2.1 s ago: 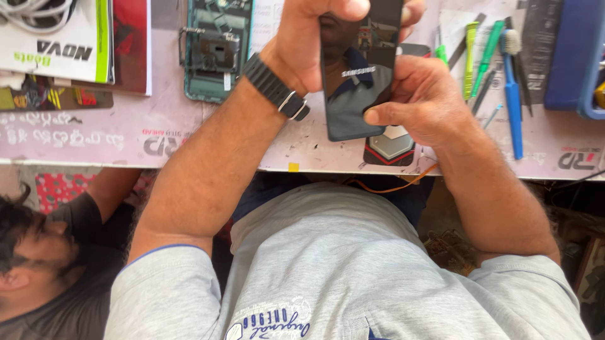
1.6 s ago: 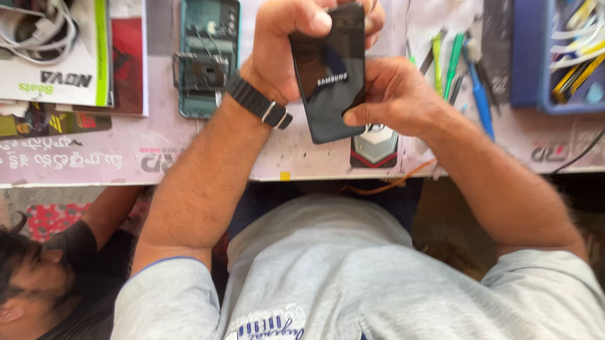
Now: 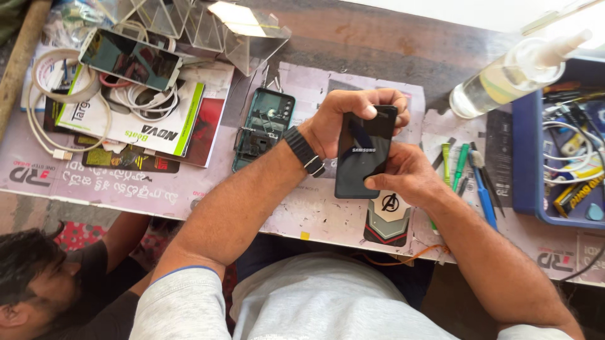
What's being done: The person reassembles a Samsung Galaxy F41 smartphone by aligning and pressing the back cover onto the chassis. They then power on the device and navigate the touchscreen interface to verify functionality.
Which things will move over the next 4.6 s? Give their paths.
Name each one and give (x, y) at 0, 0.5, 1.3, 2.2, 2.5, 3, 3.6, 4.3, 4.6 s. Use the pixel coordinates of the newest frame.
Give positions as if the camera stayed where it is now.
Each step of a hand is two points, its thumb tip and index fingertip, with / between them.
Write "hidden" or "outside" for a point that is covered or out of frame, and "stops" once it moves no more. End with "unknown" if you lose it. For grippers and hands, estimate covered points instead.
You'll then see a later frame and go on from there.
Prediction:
black Samsung smartphone: (365, 151) (359, 143) (365, 161) (363, 162) (358, 170) (356, 172) stops
left hand: (370, 110)/(398, 109) (362, 110)/(389, 111) (370, 127)/(399, 125) (367, 127)/(395, 125) (361, 133)/(392, 138) (365, 143)/(383, 144) (363, 142)/(372, 150) stops
right hand: (368, 184)/(364, 163) (363, 179)/(358, 157) (369, 193)/(365, 177) (367, 194)/(363, 179) (363, 205)/(359, 185) (359, 207)/(354, 189) stops

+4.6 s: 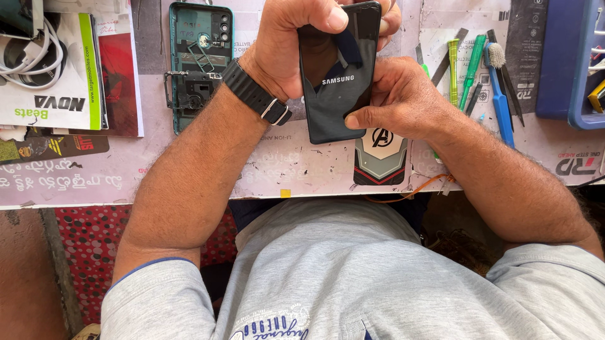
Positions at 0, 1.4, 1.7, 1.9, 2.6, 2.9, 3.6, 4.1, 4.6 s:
left hand: (334, 24)/(358, 29) (332, 24)/(364, 33) (332, 23)/(365, 30) (334, 24)/(366, 30) (336, 22)/(375, 22) (333, 26)/(370, 27) (332, 29)/(370, 27) (334, 27)/(368, 31) (333, 29)/(367, 33)

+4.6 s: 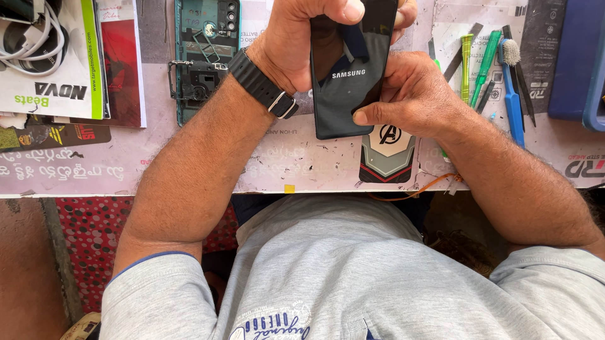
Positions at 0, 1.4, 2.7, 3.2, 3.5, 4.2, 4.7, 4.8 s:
black Samsung smartphone: (350, 68) (348, 69) (376, 35) (376, 34) (366, 38) (359, 50) stops
left hand: (350, 13)/(385, 19) (351, 14)/(390, 17) outside outside outside outside outside outside
right hand: (357, 116)/(352, 91) (357, 117)/(350, 90) (375, 91)/(364, 61) (374, 92)/(365, 62) (373, 93)/(367, 64) (365, 101)/(357, 72) stops

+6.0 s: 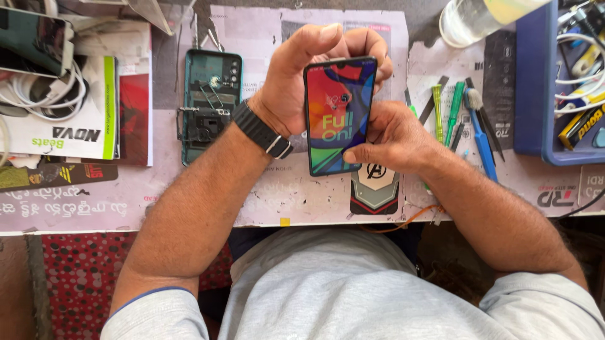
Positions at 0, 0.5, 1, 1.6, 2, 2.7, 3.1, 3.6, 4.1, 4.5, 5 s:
black Samsung smartphone: (338, 118) (337, 122) (337, 120) (345, 115) (348, 115) (348, 111) (347, 110) (350, 105) (354, 86) (377, 66) (358, 89)
left hand: (325, 36)/(366, 73) (315, 26)/(370, 70) (308, 25)/(371, 73) (308, 24)/(378, 65) (308, 15)/(384, 57) (323, 19)/(342, 15) (341, 28)/(323, 11) outside/(335, 16) outside/(361, 20) (377, 72)/(422, 44) (352, 45)/(401, 45)
right hand: (350, 157)/(340, 131) (349, 160)/(340, 136) (347, 160)/(339, 134) (350, 156)/(342, 127) (352, 155)/(344, 122) (352, 154)/(346, 120) (352, 153)/(344, 118) (351, 150)/(342, 111) (356, 137)/(348, 90) (367, 118)/(367, 83) (355, 138)/(353, 108)

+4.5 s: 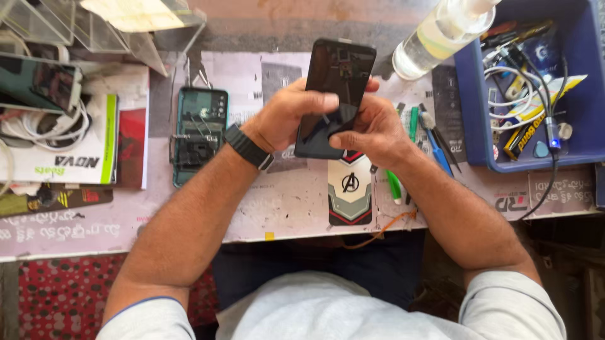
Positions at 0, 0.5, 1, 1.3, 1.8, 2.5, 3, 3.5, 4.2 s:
black Samsung smartphone: (333, 98) (319, 117) (313, 119) (310, 118) (311, 122) (315, 124) (314, 125) (310, 113) (296, 106)
left hand: (330, 102)/(365, 79) (307, 82)/(348, 81) (309, 92)/(327, 82) (304, 84)/(315, 79) (307, 89)/(323, 80) (313, 93)/(323, 85) (314, 94)/(323, 87) (297, 77)/(319, 77) (251, 61)/(307, 68)
right hand: (333, 142)/(330, 114) (324, 160)/(320, 135) (322, 160)/(316, 133) (338, 126)/(325, 119) (338, 120)/(330, 120) (342, 122)/(337, 121) (344, 119)/(336, 118) (335, 130)/(329, 102) (314, 190)/(323, 155)

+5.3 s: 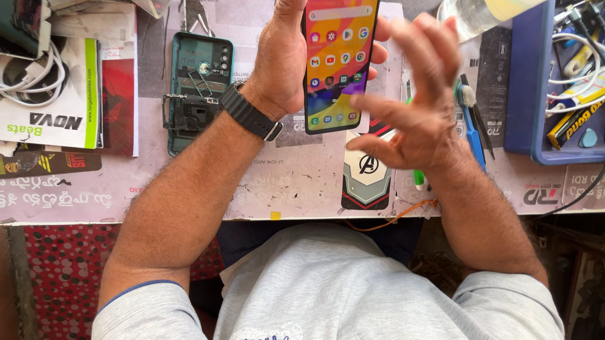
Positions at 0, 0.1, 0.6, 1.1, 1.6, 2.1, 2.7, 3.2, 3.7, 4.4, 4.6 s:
black Samsung smartphone: (337, 60) (339, 60) (341, 58) (331, 45) (325, 40) (328, 43) (335, 40) (341, 38) (348, 44) (342, 46) (340, 50)
left hand: outside/(366, 4) outside/(365, 4) outside/(372, 7) outside outside outside outside outside outside outside outside
right hand: (348, 148)/(352, 100) (344, 156)/(350, 123) (353, 133)/(377, 85) (342, 132)/(369, 96) (335, 145)/(352, 78) (322, 158)/(321, 108) (319, 149)/(322, 97) (356, 113)/(395, 65) (362, 109)/(400, 65) (383, 100)/(370, 64) (378, 105)/(364, 73)

